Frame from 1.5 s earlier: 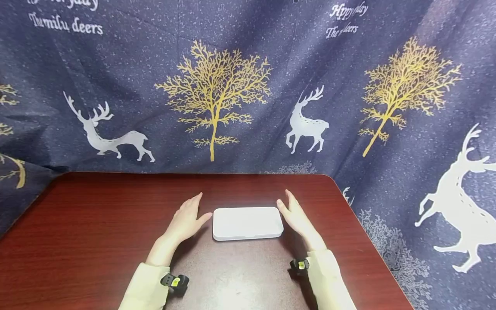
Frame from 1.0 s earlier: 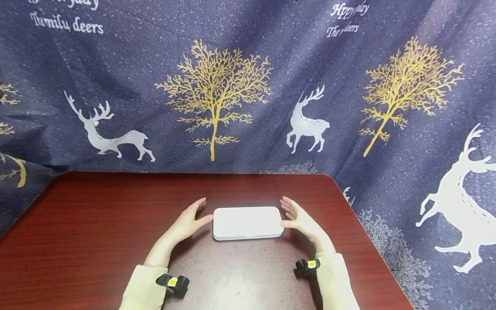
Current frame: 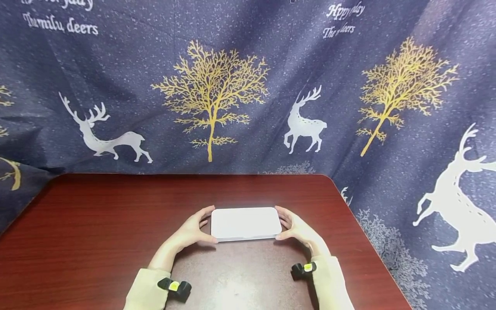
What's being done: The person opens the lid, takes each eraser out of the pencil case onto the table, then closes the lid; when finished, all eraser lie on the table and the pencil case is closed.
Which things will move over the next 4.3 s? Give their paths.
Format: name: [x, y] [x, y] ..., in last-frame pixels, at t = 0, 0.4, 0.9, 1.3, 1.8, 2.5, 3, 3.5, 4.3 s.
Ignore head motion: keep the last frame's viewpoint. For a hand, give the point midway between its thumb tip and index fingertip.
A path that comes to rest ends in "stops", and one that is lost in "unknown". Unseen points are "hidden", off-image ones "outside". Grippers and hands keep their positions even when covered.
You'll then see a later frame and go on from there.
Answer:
white pencil case with hinged lid: [246, 224] [246, 224] [245, 224] [246, 223] [246, 222] [246, 220] [245, 214] stops
left hand: [214, 225] [215, 225] [216, 225] [215, 224] [216, 221] [217, 204] [217, 188] [215, 186] [215, 193]

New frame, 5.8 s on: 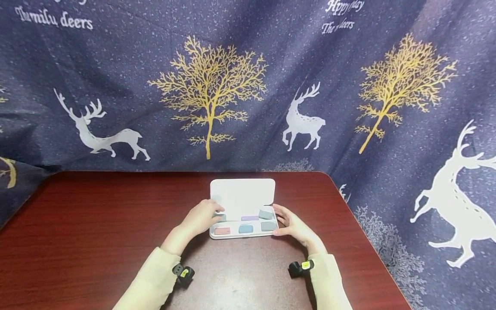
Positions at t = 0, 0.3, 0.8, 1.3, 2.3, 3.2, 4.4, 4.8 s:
gray-green eraser: [220, 218] [221, 218] [221, 217] [221, 217] [220, 215] [203, 216] stops
left hand: [221, 216] [222, 218] [221, 218] [221, 219] [221, 214] [201, 214] [201, 213] [218, 211]

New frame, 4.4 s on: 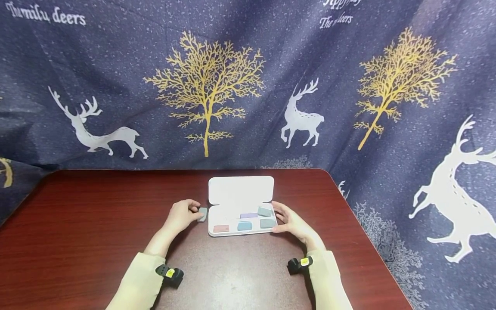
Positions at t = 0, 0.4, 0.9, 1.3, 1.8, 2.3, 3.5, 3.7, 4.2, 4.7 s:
small white eraser: [233, 216] [233, 216] [233, 216] [234, 216] [234, 216] [234, 215] [203, 208] [194, 210] stops
left hand: [199, 211] [216, 208] [232, 213] [234, 215] [235, 217] [235, 217] [205, 206] [196, 207] [190, 210] [191, 210]

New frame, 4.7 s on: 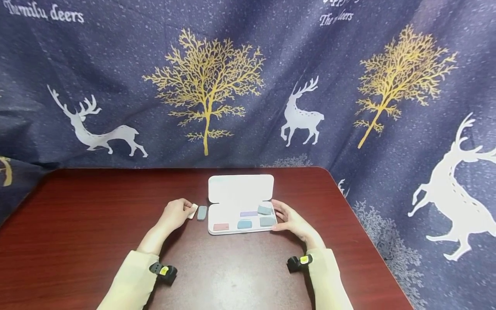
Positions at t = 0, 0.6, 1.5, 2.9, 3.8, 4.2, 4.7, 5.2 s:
left hand: [190, 209] [190, 210] [188, 209] [250, 213] [251, 213] [252, 212] [252, 214] [245, 209]

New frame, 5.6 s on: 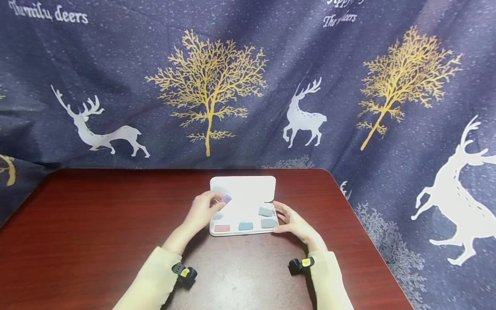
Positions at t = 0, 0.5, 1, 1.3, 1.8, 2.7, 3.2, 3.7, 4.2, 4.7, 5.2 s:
purple eraser: [224, 201] [189, 201] [185, 208] [184, 211] stops
left hand: [223, 202] [185, 198] [182, 207] [182, 209] [182, 210] [180, 211] [186, 204] [231, 207] [260, 212] [267, 211] [267, 211]

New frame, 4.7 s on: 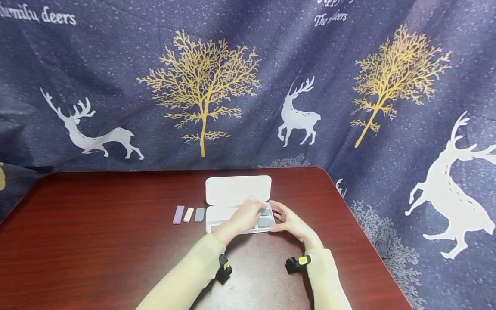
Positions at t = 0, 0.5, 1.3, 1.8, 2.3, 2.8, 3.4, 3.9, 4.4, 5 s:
gray-green eraser: [264, 211] [264, 211] [263, 211] [263, 212] [261, 211] [236, 203] [184, 202] [170, 209] [169, 214] [169, 215]
left hand: [263, 210] [263, 210] [261, 211] [264, 211] [261, 211] [235, 203] [179, 201] [166, 207] [165, 214] [165, 215]

